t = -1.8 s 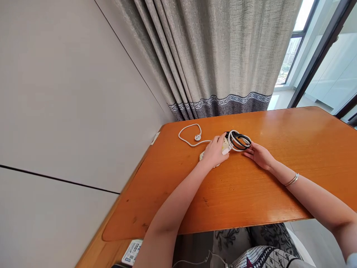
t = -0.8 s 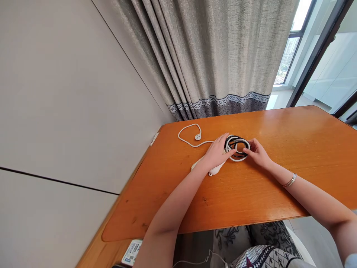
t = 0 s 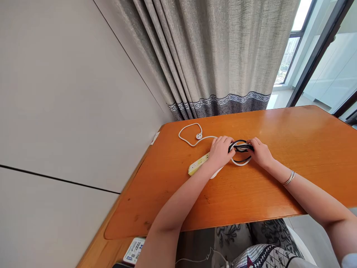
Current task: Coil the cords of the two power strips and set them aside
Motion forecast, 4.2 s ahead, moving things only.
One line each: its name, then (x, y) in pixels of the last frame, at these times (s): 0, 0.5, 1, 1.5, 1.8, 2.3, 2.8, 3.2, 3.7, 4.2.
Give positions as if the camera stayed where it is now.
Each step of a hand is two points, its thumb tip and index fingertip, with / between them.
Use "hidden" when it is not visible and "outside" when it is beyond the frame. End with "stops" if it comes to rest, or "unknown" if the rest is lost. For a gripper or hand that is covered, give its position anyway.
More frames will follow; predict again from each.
cream power strip with black cord: (204, 162) (203, 162) (207, 157) (202, 157) (202, 158) (212, 163) (214, 165) (211, 170) (201, 169) (201, 166)
white power strip with blue sockets and white cord: (220, 167) (220, 166) (235, 154) (237, 157) stops
left hand: (232, 148)/(234, 143) (229, 138)/(231, 139) (252, 169)/(254, 175) (226, 148)/(226, 143) (227, 151)/(225, 146) (230, 153)/(226, 148) (232, 153)/(233, 150) (232, 155)/(235, 140) (224, 153)/(222, 157) (224, 144)/(219, 148)
right hand: (248, 148)/(245, 145) (243, 149)/(245, 144) (252, 139)/(252, 134) (252, 139)/(250, 137) (248, 143)/(248, 142) (253, 138)/(252, 140) (251, 141)/(249, 139) (274, 127)/(274, 131) (299, 118)/(295, 124) (319, 118)/(316, 123)

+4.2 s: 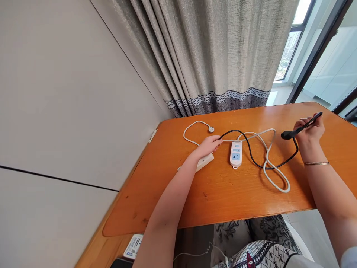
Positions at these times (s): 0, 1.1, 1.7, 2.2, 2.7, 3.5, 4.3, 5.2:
cream power strip with black cord: (200, 163) (197, 153) (219, 149) (216, 146) (226, 170) (224, 171) (225, 186) (224, 185)
left hand: (223, 141)/(218, 145) (179, 113)/(175, 132) (183, 102)/(188, 111) (193, 105)/(202, 111) (243, 139)/(240, 148) (173, 105)/(192, 126) (235, 146)/(232, 155) (234, 138)/(224, 153)
right hand: (320, 115)/(317, 120) (326, 121)/(323, 119) (236, 161)/(230, 136) (241, 146)/(231, 138) (237, 147)/(241, 131) (232, 142)/(226, 129) (234, 160)/(231, 145) (239, 142)/(247, 147)

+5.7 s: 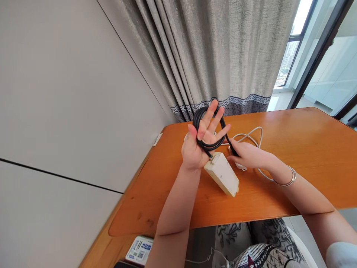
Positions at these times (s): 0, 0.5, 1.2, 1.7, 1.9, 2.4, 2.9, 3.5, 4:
cream power strip with black cord: (223, 174) (219, 170) (234, 180) (226, 173) (231, 174) (211, 150) (240, 133) (237, 135) (245, 120)
right hand: (229, 156)/(224, 146) (226, 174)/(225, 154) (241, 145)/(234, 121) (238, 130)/(234, 129) (240, 136)/(227, 127) (230, 166)/(217, 146) (248, 124)/(246, 113) (236, 131)/(231, 132) (249, 115)/(245, 116)

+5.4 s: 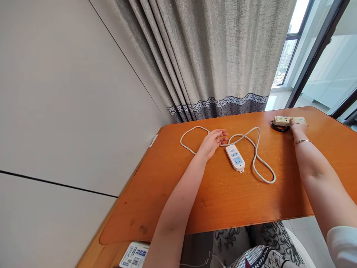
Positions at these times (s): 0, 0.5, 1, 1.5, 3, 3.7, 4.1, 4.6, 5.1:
white power strip with blue sockets and white cord: (235, 158) (235, 158) (235, 158) (236, 163) (204, 171) (200, 155) hidden hidden (221, 169)
left hand: (221, 133)/(224, 131) (221, 132)/(223, 132) (229, 145)/(227, 147) (233, 146)/(229, 137) (206, 133)/(213, 138) (203, 120)/(210, 114) (236, 138)/(241, 144) (223, 130)/(219, 150) (170, 113)/(194, 122)

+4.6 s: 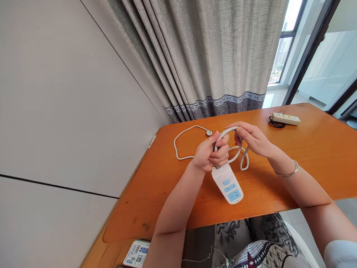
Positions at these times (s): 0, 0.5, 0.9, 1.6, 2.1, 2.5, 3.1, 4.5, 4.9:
white power strip with blue sockets and white cord: (228, 184) (217, 160) (207, 150) (212, 167) (226, 186) (223, 181) (224, 179) (210, 172) (223, 186)
left hand: (220, 127)/(216, 147) (168, 111)/(192, 120) (173, 116)/(190, 132) (226, 137)/(231, 144) (225, 142)/(220, 153) (214, 126)/(211, 141) (218, 128)/(215, 145) (232, 140)/(230, 152) (229, 145)/(229, 164)
right hand: (237, 128)/(225, 131) (224, 153)/(218, 142) (228, 144)/(219, 139) (232, 151)/(225, 139) (235, 138)/(229, 139) (239, 127)/(230, 136) (235, 125)/(235, 139) (229, 156)/(227, 148) (244, 134)/(238, 141)

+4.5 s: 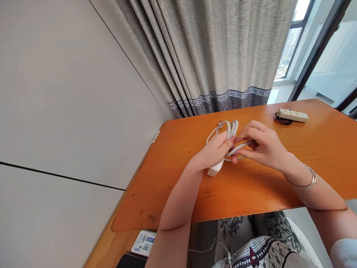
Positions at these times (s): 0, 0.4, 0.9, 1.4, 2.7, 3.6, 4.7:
white power strip with blue sockets and white cord: (215, 167) (229, 183) (224, 177) (226, 172) (233, 168) (195, 149) (226, 176)
left hand: (238, 135)/(236, 148) (236, 140)/(235, 160) (228, 132)/(225, 147) (233, 123)/(235, 143) (230, 127)/(236, 139) (182, 116)/(177, 93) (212, 133)/(226, 142)
right hand: (235, 152)/(233, 144) (252, 129)/(244, 137) (246, 123)/(239, 137) (243, 121)/(248, 135) (249, 122)/(241, 136) (228, 149)/(221, 144) (245, 127)/(240, 136)

